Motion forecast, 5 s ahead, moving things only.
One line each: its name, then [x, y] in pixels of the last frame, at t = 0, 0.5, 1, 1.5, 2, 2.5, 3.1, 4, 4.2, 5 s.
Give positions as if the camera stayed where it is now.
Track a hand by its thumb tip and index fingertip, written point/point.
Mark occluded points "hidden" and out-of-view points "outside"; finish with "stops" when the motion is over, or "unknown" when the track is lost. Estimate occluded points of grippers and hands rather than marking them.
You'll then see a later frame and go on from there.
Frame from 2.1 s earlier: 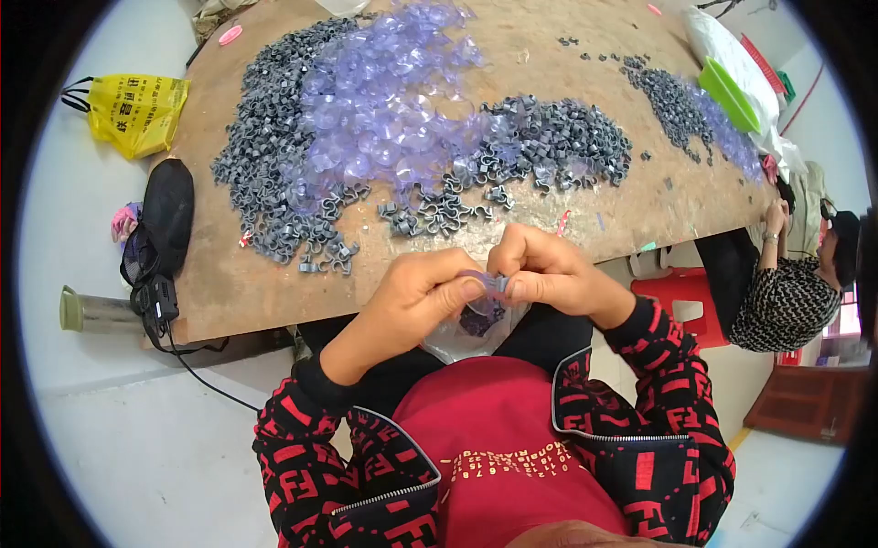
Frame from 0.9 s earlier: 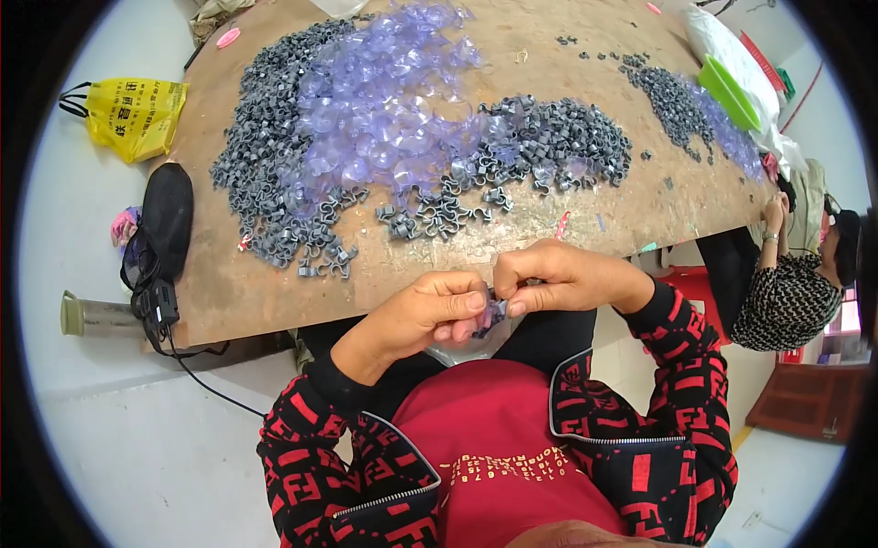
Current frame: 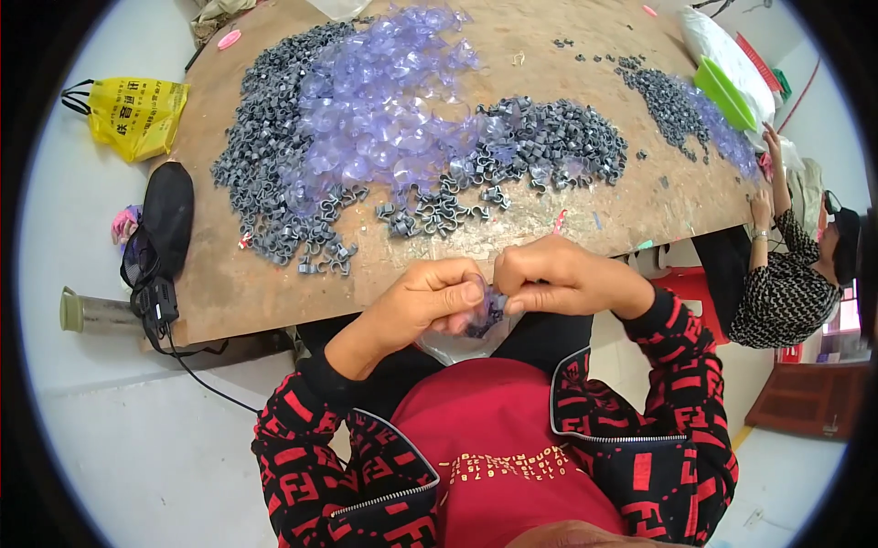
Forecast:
translucent purple suction cup: [487, 300] [498, 307] [489, 299] [474, 258] [470, 228] [479, 266] [487, 276] [482, 269] [488, 273] [497, 287]
gray plastic clip: [501, 301] [509, 294] [503, 301] [488, 252] [494, 222] [496, 253] [503, 263] [507, 268] [509, 270] [522, 278]
left hand: [474, 286]/[477, 308] [490, 307]/[490, 292] [473, 272]/[479, 304] [462, 246]/[469, 249] [471, 234]/[469, 217] [467, 265]/[464, 243] [470, 274]/[477, 261] [484, 277]/[487, 278] [481, 276]/[482, 260] [493, 283]/[492, 286]
right hand: [506, 304]/[514, 288] [526, 287]/[514, 291] [510, 315]/[521, 294] [494, 267]/[486, 249] [504, 238]/[483, 201] [499, 280]/[492, 230] [496, 278]/[512, 248] [509, 294]/[511, 259] [517, 291]/[511, 266] [524, 299]/[525, 262]

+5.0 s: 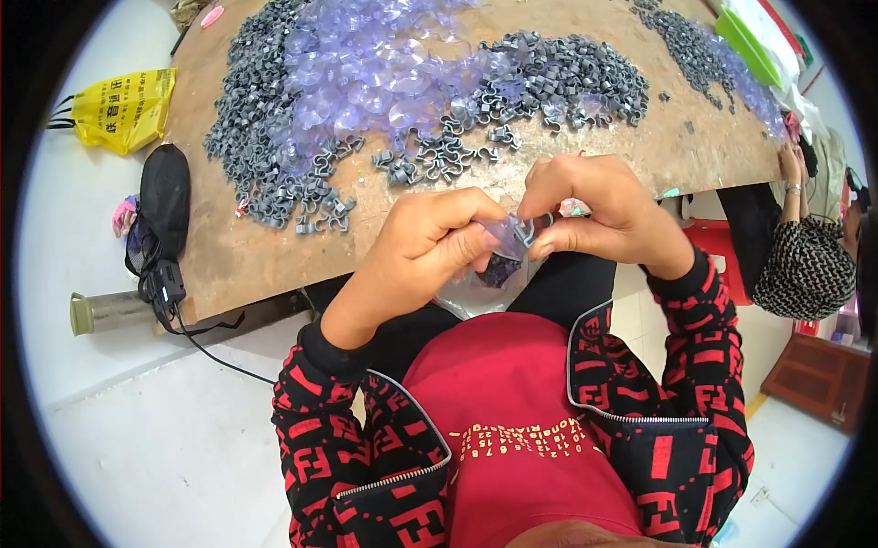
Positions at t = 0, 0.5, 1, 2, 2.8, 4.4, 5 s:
translucent purple suction cup: [503, 238] [496, 263] [508, 216] [490, 184] [472, 186] [470, 199] [476, 198]
gray plastic clip: [531, 227] [524, 252] [526, 208] [502, 181] [488, 187] [483, 196] [488, 196]
left hand: [499, 234]/[499, 237] [496, 265]/[490, 289] [501, 216]/[499, 204] [473, 196]/[464, 151] [461, 195]/[456, 190] [474, 207]/[474, 190] [479, 204]/[479, 192]
right hand: [534, 252]/[534, 209] [539, 281]/[529, 244] [540, 221]/[518, 188] [499, 190]/[501, 169] [488, 196]/[491, 181] [494, 200]/[494, 187] [500, 198]/[504, 188]

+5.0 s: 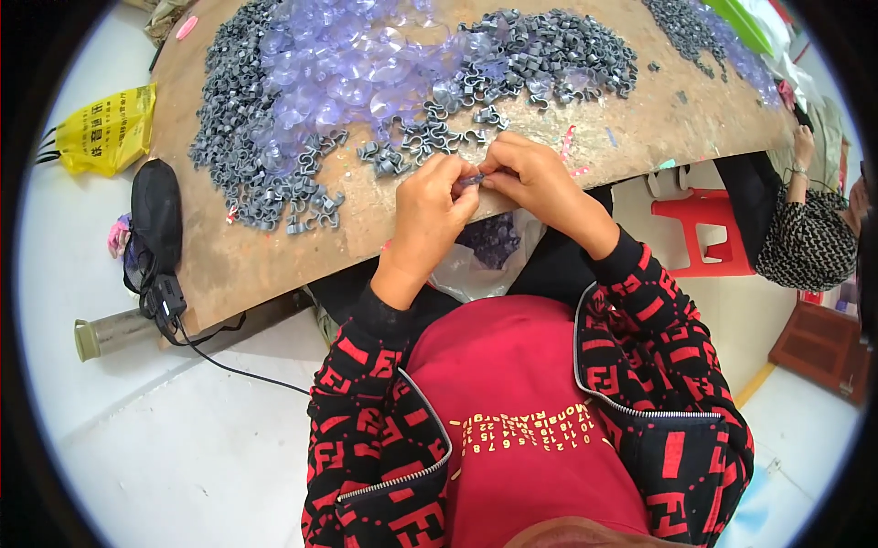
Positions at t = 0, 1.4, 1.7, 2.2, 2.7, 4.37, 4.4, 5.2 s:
translucent purple suction cup: [466, 181] [489, 225] [497, 240] [494, 241] [480, 212] [501, 100] [509, 103] [521, 153]
gray plastic clip: [479, 178] [513, 220] [518, 237] [516, 231] [498, 211] hidden hidden hidden
left hand: [470, 186]/[469, 175] [485, 224]/[486, 198] [496, 241]/[503, 223] [496, 243]/[499, 257] [474, 204]/[485, 232] [495, 101]/[486, 107] [500, 106]/[488, 107] [516, 148]/[516, 167]
right hand: [491, 179]/[494, 169] [521, 231]/[511, 188] [528, 258]/[522, 227] [522, 238]/[513, 220] [500, 223]/[493, 190] [564, 86]/[548, 66] [560, 89]/[540, 70] [557, 154]/[523, 127]

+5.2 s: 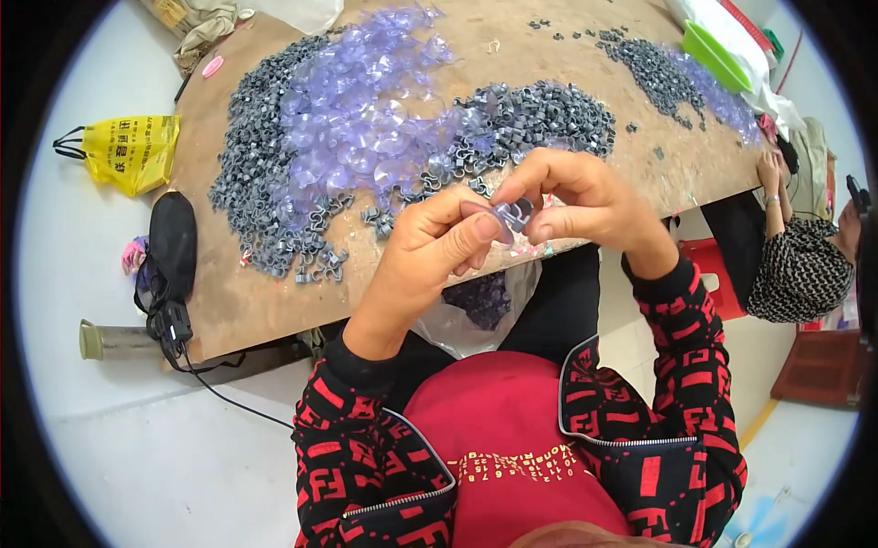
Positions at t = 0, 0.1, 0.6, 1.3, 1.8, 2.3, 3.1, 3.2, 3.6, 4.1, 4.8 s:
translucent purple suction cup: [495, 222] [489, 212] [498, 266] [501, 235] [499, 240] [499, 230] [490, 243] [487, 250] [491, 257] [494, 243] hidden
gray plastic clip: [517, 212] [510, 208] [519, 243] [532, 238] [512, 245] [514, 236] [514, 239] [512, 244] [514, 247] [516, 228] hidden
left hand: [491, 219]/[493, 234] [490, 215]/[494, 232] [506, 273]/[501, 274] [496, 256]/[499, 190] [490, 248]/[496, 200] [484, 241]/[482, 191] [493, 260]/[477, 222] [491, 262]/[476, 229] [493, 263]/[481, 240] [493, 252]/[484, 228] [382, 237]/[374, 217]
right hand: [524, 222]/[498, 200] [519, 231]/[502, 204] [527, 280]/[507, 227] [524, 263]/[531, 221] [506, 269]/[520, 235] [503, 257]/[518, 218] [518, 254]/[512, 219] [513, 258]/[509, 222] [512, 266]/[509, 228] [517, 245]/[511, 209] [509, 291]/[497, 274]

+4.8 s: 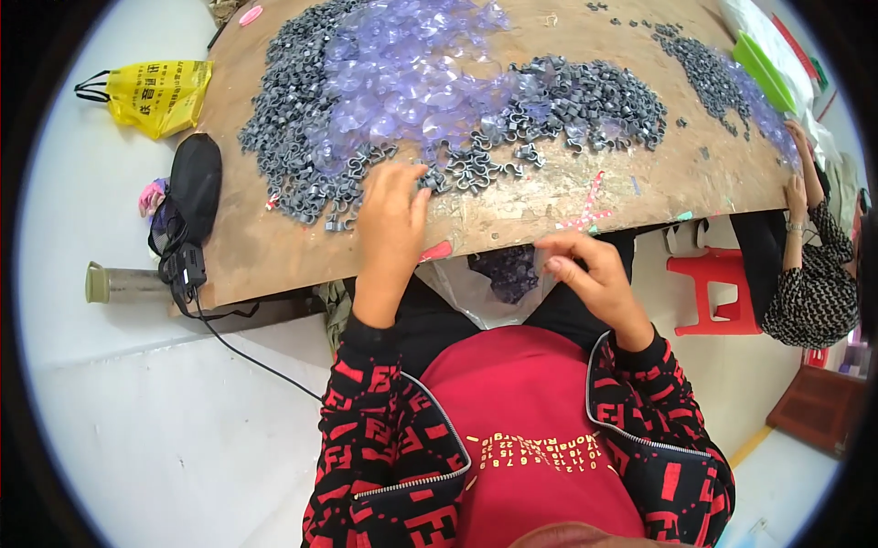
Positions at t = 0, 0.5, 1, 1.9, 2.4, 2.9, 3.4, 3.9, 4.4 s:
gray plastic clip: hidden hidden hidden [506, 149] [549, 152] [543, 179] [555, 161] [542, 177] [553, 191]
translucent purple suction cup: hidden hidden hidden hidden hidden hidden [498, 136] [505, 172] [532, 210]
left hand: [427, 191]/[422, 169] [452, 185]/[460, 168] [446, 180]/[454, 155] [457, 168]/[457, 149] [440, 168]/[440, 144] [500, 139]/[504, 120] [511, 150]/[504, 117] [520, 185]/[513, 151] [540, 224]/[543, 176]
right hand: [552, 263]/[542, 244] [536, 143]/[527, 125] [516, 130]/[511, 120] [509, 149]/[499, 136] [554, 152]/[543, 135] [548, 188]/[549, 173] [554, 174]/[555, 150] [541, 186]/[537, 166] [552, 197]/[546, 179]

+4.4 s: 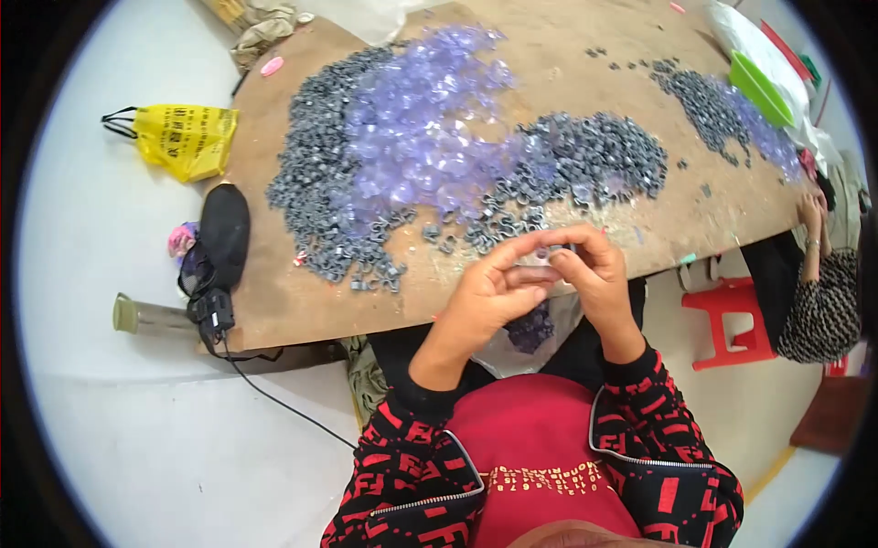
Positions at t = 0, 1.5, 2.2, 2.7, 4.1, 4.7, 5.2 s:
gray plastic clip: [554, 251] [540, 230] [534, 238] [528, 244] [521, 254] [517, 272] [514, 280]
translucent purple suction cup: [535, 270] [525, 247] [522, 251] [522, 260] [509, 256] [509, 278] [507, 281]
left hand: [542, 283]/[545, 237] [514, 253]/[514, 234] [515, 254]/[515, 239] [510, 260]/[513, 246] [509, 269]/[506, 265] [509, 290]/[501, 286] [506, 290]/[500, 282]
right hand: [553, 256]/[547, 240] [549, 241]/[545, 213] [544, 252]/[540, 228] [538, 257]/[534, 245] [531, 261]/[524, 246] [528, 280]/[523, 268] [522, 289]/[519, 268]

